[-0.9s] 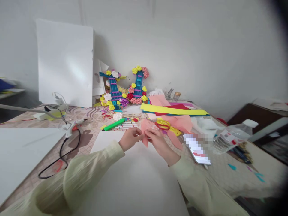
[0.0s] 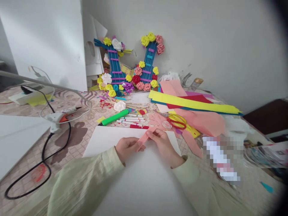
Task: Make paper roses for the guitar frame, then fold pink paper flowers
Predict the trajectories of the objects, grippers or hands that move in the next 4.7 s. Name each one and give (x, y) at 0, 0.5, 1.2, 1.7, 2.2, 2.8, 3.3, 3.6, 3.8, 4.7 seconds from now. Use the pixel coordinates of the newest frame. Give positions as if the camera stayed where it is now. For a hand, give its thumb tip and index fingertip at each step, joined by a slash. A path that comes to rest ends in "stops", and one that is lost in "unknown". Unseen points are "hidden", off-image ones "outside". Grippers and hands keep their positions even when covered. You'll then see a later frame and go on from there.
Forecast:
pink paper piece: (145, 137) (146, 137) (146, 136) (147, 138) (145, 140) (149, 137) (142, 149) (141, 148) (143, 154) (140, 160)
pink paper piece: (192, 143) (192, 143) (192, 143) (192, 143) (192, 143) (192, 143) (192, 143) (192, 143) (192, 143) (186, 139)
left hand: (143, 143)/(144, 147) (144, 145)/(145, 147) (143, 142)/(143, 146) (144, 144)/(144, 148) (146, 146)/(144, 152) (145, 145)/(142, 154) (146, 149)/(141, 153) (145, 149)/(140, 153) (145, 155)/(141, 159) (141, 151)/(142, 144)
right hand: (148, 132)/(148, 135) (150, 132)/(150, 136) (147, 136)/(147, 140) (152, 133)/(151, 135) (149, 136)/(147, 140) (157, 130)/(157, 136) (145, 144)/(142, 146) (160, 137)/(156, 137) (193, 137)/(191, 138) (192, 139)/(190, 141)

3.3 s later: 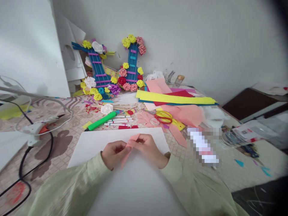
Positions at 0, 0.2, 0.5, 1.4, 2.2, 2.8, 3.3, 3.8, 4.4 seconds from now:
pink paper piece: (129, 149) (129, 148) (132, 153) (130, 160) stops
pink paper piece: (178, 136) (178, 136) (178, 136) (168, 133) (123, 149) (126, 148) (127, 139) (129, 137) (127, 134)
left hand: (132, 148)/(129, 153) (132, 148)/(128, 153) (133, 154)/(130, 158) (128, 151)/(130, 144) (122, 145)/(123, 145) (126, 148)/(130, 149) (126, 147)/(129, 148) (129, 144)/(129, 147) (129, 139)/(130, 141)
right hand: (130, 143)/(128, 146) (145, 134)/(143, 135) (178, 130)/(177, 131) (172, 131)/(172, 133) (136, 143)/(127, 146) (129, 145)/(124, 143) (126, 138)/(130, 142) (140, 129)/(137, 133) (137, 143)/(137, 145)

